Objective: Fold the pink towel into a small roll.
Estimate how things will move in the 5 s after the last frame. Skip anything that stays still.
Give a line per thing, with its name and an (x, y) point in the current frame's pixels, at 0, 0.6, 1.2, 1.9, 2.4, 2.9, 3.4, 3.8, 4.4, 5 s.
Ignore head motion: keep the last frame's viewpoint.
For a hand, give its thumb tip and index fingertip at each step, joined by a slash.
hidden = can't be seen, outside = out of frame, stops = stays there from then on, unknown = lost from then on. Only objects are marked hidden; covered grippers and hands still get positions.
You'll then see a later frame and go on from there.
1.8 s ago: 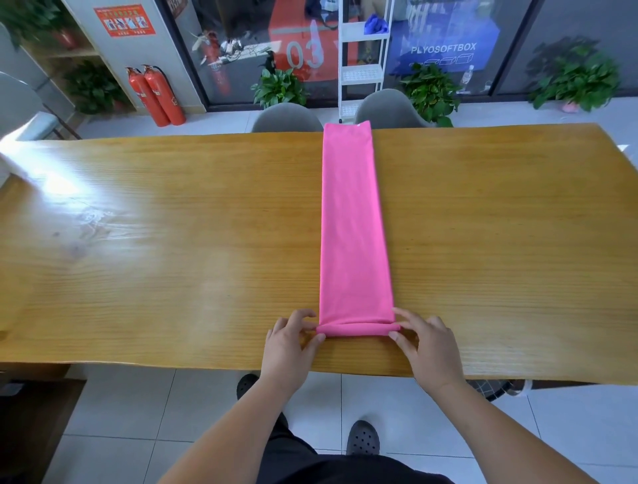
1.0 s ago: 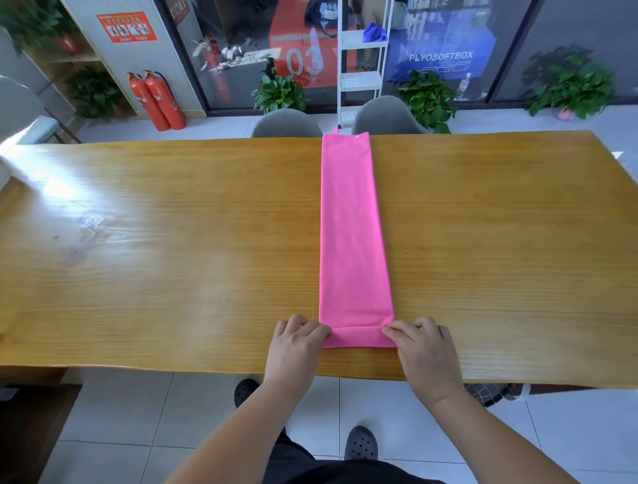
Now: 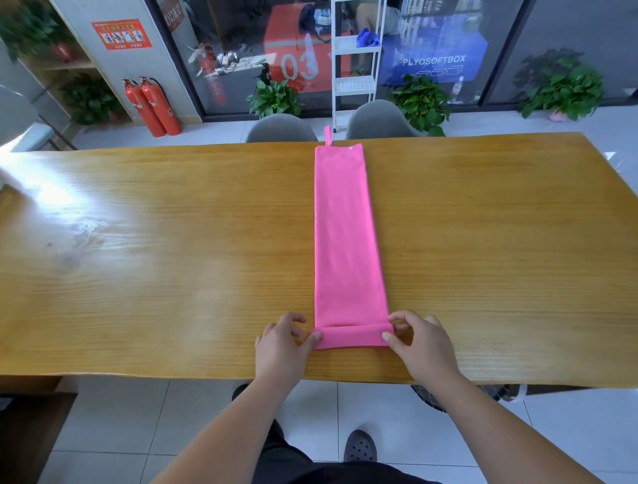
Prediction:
pink towel with loop: (348, 250) (348, 245) (348, 258) (346, 252) (347, 267) (347, 260) (348, 256) (348, 262) (347, 259) (346, 266)
left hand: (318, 328)/(305, 321) (319, 346)/(320, 320) (321, 335)/(309, 329) (317, 344)/(322, 318) (318, 339)/(312, 335) (310, 336)/(323, 323) (318, 324)/(317, 311) (318, 314)/(317, 305) (321, 321)/(319, 298) (317, 303)/(319, 298)
right hand: (384, 333)/(388, 320) (389, 342)/(379, 319) (386, 339)/(388, 327) (385, 340)/(380, 317) (386, 339)/(389, 333) (386, 336)/(382, 320) (386, 321)/(387, 305) (384, 313)/(385, 307) (383, 318)/(380, 293) (381, 306)/(379, 303)

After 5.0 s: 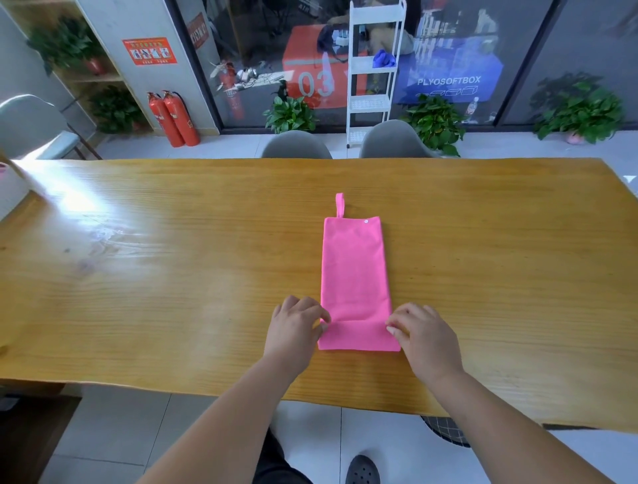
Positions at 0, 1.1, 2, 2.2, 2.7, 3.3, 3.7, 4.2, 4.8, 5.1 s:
pink towel with loop: (356, 287) (356, 312) (356, 301) (356, 298) (359, 323) (359, 310) (361, 328) (362, 323) (362, 330) (363, 345)
left hand: (325, 324)/(328, 319) (330, 368)/(322, 337) (327, 352)/(328, 314) (330, 340)/(328, 313) (327, 352)/(327, 328) (327, 343)/(330, 309) (328, 337)/(326, 321) (336, 348)/(332, 311) (333, 323)/(332, 312) (331, 321)/(327, 322)
right hand: (391, 330)/(389, 327) (392, 358)/(390, 341) (380, 338)/(378, 313) (381, 339)/(377, 307) (387, 355)/(384, 331) (383, 344)/(381, 314) (390, 337)/(387, 324) (384, 349)/(384, 315) (381, 338)/(381, 312) (381, 344)/(380, 318)

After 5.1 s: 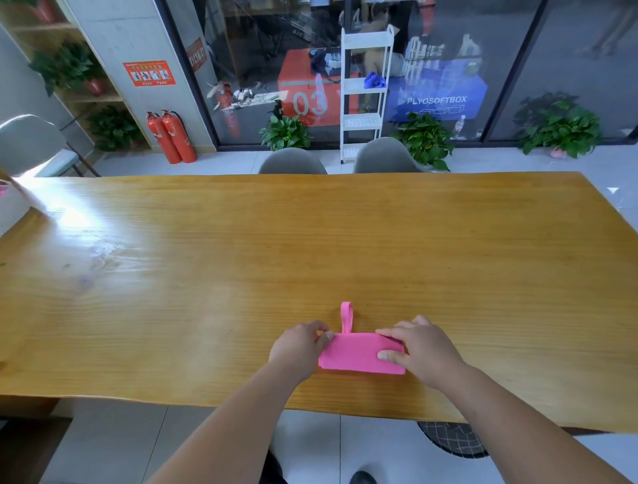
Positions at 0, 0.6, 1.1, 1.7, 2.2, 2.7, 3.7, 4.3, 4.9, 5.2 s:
pink towel with loop: (361, 352) (356, 344) (332, 343) (333, 344) (321, 313) (288, 309) (113, 331) (43, 365) outside outside
left hand: (329, 329)/(326, 331) (345, 335)/(315, 322) (338, 338)/(320, 301) (342, 340)/(321, 307) (330, 304)/(316, 299) (298, 326)/(288, 276) (141, 334)/(136, 296) (56, 370)/(28, 356) outside outside
right hand: (378, 351)/(376, 326) (368, 347)/(368, 332) (364, 345)/(360, 334) (368, 336)/(366, 329) (370, 282)/(352, 281) (352, 253)/(334, 249) (133, 311)/(118, 324) outside outside outside

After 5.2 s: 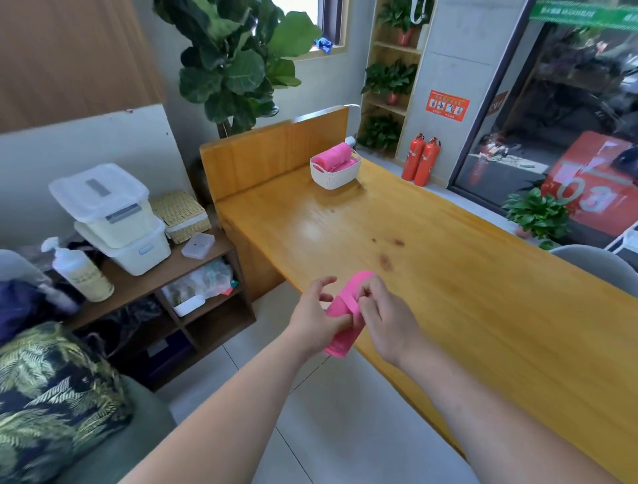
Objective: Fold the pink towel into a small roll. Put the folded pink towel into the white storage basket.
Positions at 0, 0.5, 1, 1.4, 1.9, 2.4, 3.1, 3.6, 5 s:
pink towel with loop: (349, 311) (294, 289) (262, 225) (279, 191) (317, 179) (325, 159) (336, 152) (338, 164) (336, 175)
rolled pink towel: (332, 157) (332, 157) (332, 157) (332, 157) (332, 157) (332, 157) (332, 156) (334, 167) (329, 178)
white storage basket: (336, 174) (336, 174) (336, 174) (336, 174) (336, 174) (336, 174) (336, 174) (336, 174) (334, 201)
left hand: (359, 314)/(336, 276) (308, 297)/(266, 254) (271, 225)/(240, 204) (282, 186)/(274, 168) (318, 177)/(321, 165) (322, 154)/(329, 147) (328, 153)/(333, 143) (331, 166)/(335, 151) (323, 173)/(337, 157)
right hand: (365, 298)/(362, 304) (314, 278)/(312, 284) (269, 231)/(277, 202) (277, 197)/(288, 170) (311, 184)/(330, 166) (319, 163)/(341, 148) (330, 156)/(351, 142) (331, 171)/(353, 155) (327, 178)/(350, 171)

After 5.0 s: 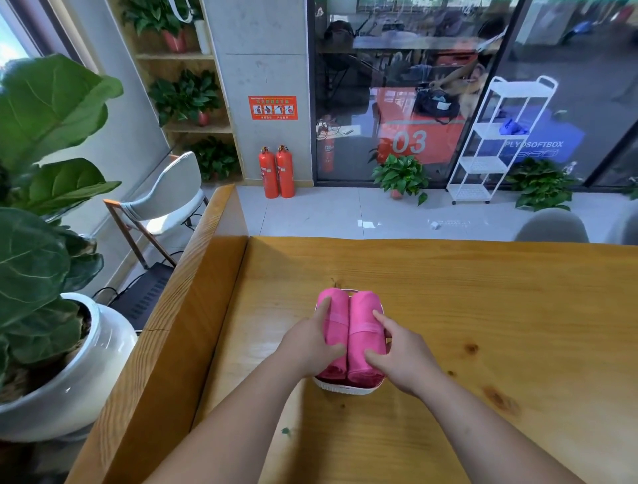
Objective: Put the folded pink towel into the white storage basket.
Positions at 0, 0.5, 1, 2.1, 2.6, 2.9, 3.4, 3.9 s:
pink towel with loop: (366, 335) (364, 336) (371, 352) (371, 355) (368, 349) (362, 359) (360, 346) (318, 306)
rolled pink towel: (334, 332) (333, 331) (339, 348) (336, 351) (337, 347) (333, 360) (328, 345) (292, 309)
white storage basket: (350, 349) (348, 348) (353, 363) (352, 362) (352, 361) (347, 370) (345, 359) (310, 323)
left hand: (342, 346)/(327, 294) (338, 375)/(336, 305) (342, 390)/(342, 322) (348, 330)/(346, 299) (344, 345)/(324, 311) (342, 360)/(316, 323) (339, 358)/(312, 321) (300, 314)/(276, 286)
right hand: (366, 356)/(374, 309) (352, 379)/(364, 309) (364, 394)/(368, 322) (357, 330)/(363, 300) (359, 354)/(380, 317) (356, 365)/(372, 324) (348, 363)/(370, 326) (306, 322)/(324, 286)

